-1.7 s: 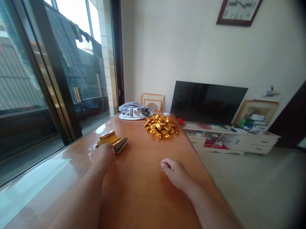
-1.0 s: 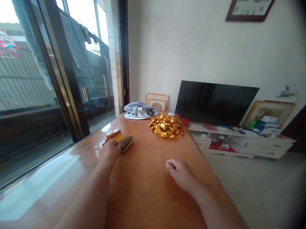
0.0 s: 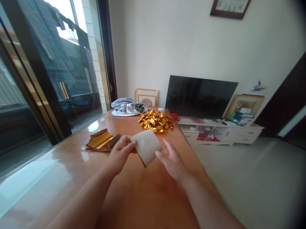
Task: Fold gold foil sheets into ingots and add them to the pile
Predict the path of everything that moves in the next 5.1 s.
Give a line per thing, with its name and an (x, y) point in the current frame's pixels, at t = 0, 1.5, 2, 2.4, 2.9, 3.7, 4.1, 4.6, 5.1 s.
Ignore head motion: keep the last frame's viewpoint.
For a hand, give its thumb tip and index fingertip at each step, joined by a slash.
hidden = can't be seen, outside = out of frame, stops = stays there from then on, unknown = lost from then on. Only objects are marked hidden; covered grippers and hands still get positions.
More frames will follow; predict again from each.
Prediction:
gold foil sheet with white back: (146, 147) (154, 161) stops
left hand: (137, 142)/(135, 143) (146, 173)/(149, 175) (149, 173)/(150, 175) (145, 177)/(146, 177) (145, 172)/(145, 174) (145, 173)/(144, 174) (143, 174)/(144, 174) (142, 178)/(143, 175) (145, 171)/(143, 174)

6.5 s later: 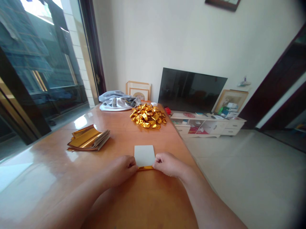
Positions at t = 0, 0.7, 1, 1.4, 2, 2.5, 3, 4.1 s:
left hand: (137, 167)/(132, 172) (136, 167)/(132, 170) (135, 168)/(132, 170) (135, 167)/(138, 166) (148, 171)/(147, 174) (145, 173)/(149, 173) (146, 173)/(149, 173) (130, 169)/(136, 169)
right hand: (157, 167)/(159, 168) (155, 167)/(159, 168) (155, 167)/(158, 168) (155, 167)/(157, 168) (159, 165)/(162, 166) (157, 180)/(153, 176) (162, 170)/(165, 177) (152, 174)/(153, 171)

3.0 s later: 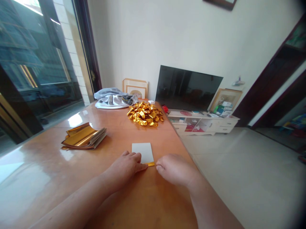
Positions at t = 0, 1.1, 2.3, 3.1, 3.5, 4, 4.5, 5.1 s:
gold foil sheet with white back: (143, 154) (140, 155) (139, 154) (141, 155) (140, 156) (140, 145) (133, 138) (140, 156)
left hand: (143, 170)/(147, 171) (128, 167)/(133, 167) (129, 166)/(133, 166) (128, 167)/(133, 166) (127, 167)/(132, 167) (131, 148)/(129, 150) (131, 153)/(130, 154) (134, 171)/(135, 172)
right hand: (159, 167)/(162, 173) (150, 171)/(151, 168) (131, 176)/(143, 167) (157, 167)/(162, 166) (153, 168)/(152, 162) (147, 155)/(150, 155) (143, 153)/(145, 148) (153, 168)/(151, 170)

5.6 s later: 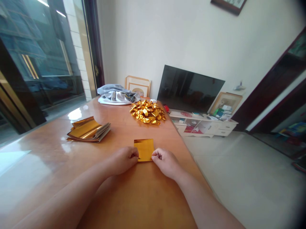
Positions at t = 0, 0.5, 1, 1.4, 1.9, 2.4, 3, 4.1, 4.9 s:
left hand: (135, 159)/(136, 162) (134, 160)/(135, 161) (137, 159)/(134, 160) (136, 160)/(133, 160) (138, 159)/(142, 161) (137, 158)/(145, 160) (140, 162)/(149, 164) stops
right hand: (154, 157)/(153, 158) (154, 157)/(155, 158) (154, 158)/(155, 159) (155, 158)/(155, 159) (155, 158)/(155, 159) (155, 158)/(155, 159) (159, 158)/(158, 159) (165, 164)/(161, 166) (150, 161)/(151, 161)

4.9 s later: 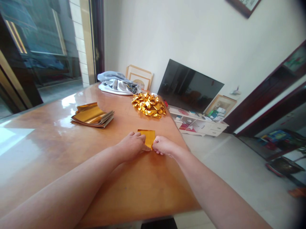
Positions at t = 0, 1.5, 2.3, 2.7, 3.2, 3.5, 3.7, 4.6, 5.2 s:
gold foil sheet with white back: (148, 139) (145, 138) (146, 140) (147, 140) (146, 140) (151, 136) (150, 132) (148, 134) (153, 141)
right hand: (152, 149)/(153, 150) (142, 152)/(147, 150) unknown

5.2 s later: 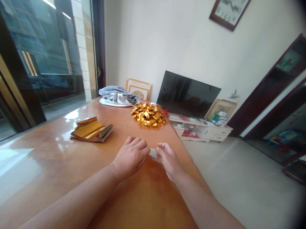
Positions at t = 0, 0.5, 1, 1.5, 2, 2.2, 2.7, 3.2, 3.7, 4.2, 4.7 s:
gold foil sheet with white back: (153, 153) (148, 152) (147, 156) stops
left hand: (148, 154)/(145, 156) (148, 164)/(148, 166) (140, 165)/(142, 167) (135, 162)/(137, 163) (135, 161)/(136, 162) (135, 161)/(136, 162) (135, 161)/(136, 161) (139, 164)/(145, 169) (142, 167)/(147, 168) (145, 167)/(146, 170) (143, 167)/(146, 171)
right hand: (158, 148)/(158, 146) (155, 160)/(154, 158) (154, 165)/(153, 168) (154, 161)/(156, 165) (154, 161)/(156, 163) (155, 162)/(156, 164) (154, 162)/(156, 165) (154, 162)/(156, 164) (155, 162)/(156, 164) (159, 162)/(154, 161) (151, 178)/(151, 170)

